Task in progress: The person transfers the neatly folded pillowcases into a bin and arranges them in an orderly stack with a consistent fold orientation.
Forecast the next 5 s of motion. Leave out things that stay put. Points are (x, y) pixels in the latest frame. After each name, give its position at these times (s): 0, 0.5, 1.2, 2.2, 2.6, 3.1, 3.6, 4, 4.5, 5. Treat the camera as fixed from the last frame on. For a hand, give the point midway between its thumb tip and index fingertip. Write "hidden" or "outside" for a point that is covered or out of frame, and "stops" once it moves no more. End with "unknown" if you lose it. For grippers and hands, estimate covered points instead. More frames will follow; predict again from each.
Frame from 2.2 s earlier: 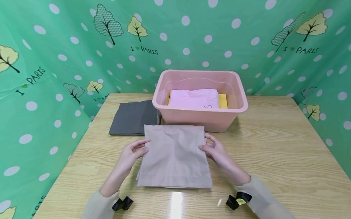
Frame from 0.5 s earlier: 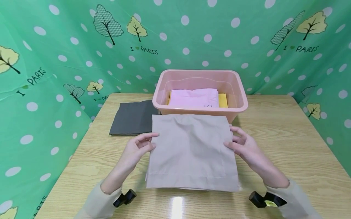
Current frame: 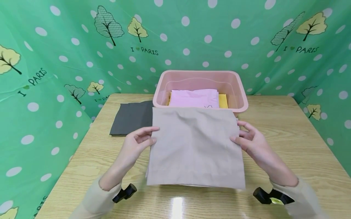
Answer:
light gray folded pillowcase: (196, 147) (198, 136) (202, 119) (205, 100) (205, 95) (205, 90) (203, 88) stops
left hand: (155, 134) (156, 124) (161, 107) (169, 88) (170, 83) (170, 78) (170, 76) (170, 77) (170, 79) (171, 82)
right hand: (230, 131) (235, 120) (236, 103) (236, 82) (234, 77) (232, 72) (230, 70) (229, 70) (228, 72) (227, 75)

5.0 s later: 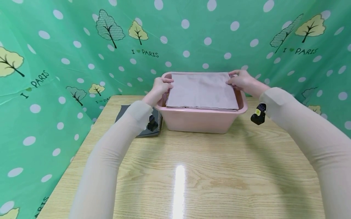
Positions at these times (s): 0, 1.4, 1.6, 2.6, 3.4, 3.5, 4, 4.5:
light gray folded pillowcase: (201, 91) (199, 99) stops
left hand: (171, 83) (171, 79) (170, 80) (157, 92) (145, 107) (144, 108) (137, 113) (129, 117)
right hand: (227, 77) (220, 79) (217, 80) (204, 94) (191, 112) (190, 114) (183, 121) (177, 126)

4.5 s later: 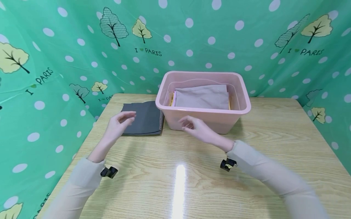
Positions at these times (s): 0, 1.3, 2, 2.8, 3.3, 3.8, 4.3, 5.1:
dark gray folded pillowcase: (140, 118) (140, 118) (140, 118) (139, 118) (139, 118) (137, 122) (135, 125) (132, 127)
left hand: (131, 115) (121, 119) (116, 119) (115, 118) (116, 119) (114, 122) (111, 124) (108, 123)
right hand: (179, 125) (163, 131) (158, 126) (155, 121) (155, 120) (154, 123) (153, 125) (150, 126)

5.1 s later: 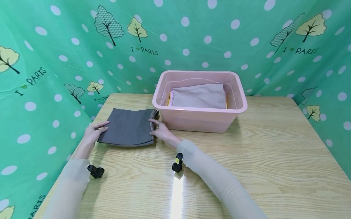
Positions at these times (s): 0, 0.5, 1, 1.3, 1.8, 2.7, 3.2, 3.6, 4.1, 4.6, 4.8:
dark gray folded pillowcase: (128, 127) (126, 127) (123, 127) (121, 125) (117, 123) (121, 111) (129, 104) (138, 100) (149, 97) (159, 93) (163, 91)
left hand: (104, 123) (99, 124) (94, 126) (91, 126) (86, 123) (85, 112) (95, 103) (105, 97) (116, 93) (127, 87) (132, 84)
right hand: (147, 126) (145, 126) (144, 124) (143, 123) (139, 119) (145, 107) (154, 100) (163, 96) (174, 94) (185, 90) (189, 89)

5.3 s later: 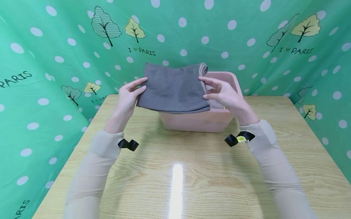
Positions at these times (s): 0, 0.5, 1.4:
dark gray folded pillowcase: (174, 88) (185, 86) (195, 85)
left hand: (144, 81) (156, 78) (167, 79)
right hand: (200, 86) (211, 83) (221, 83)

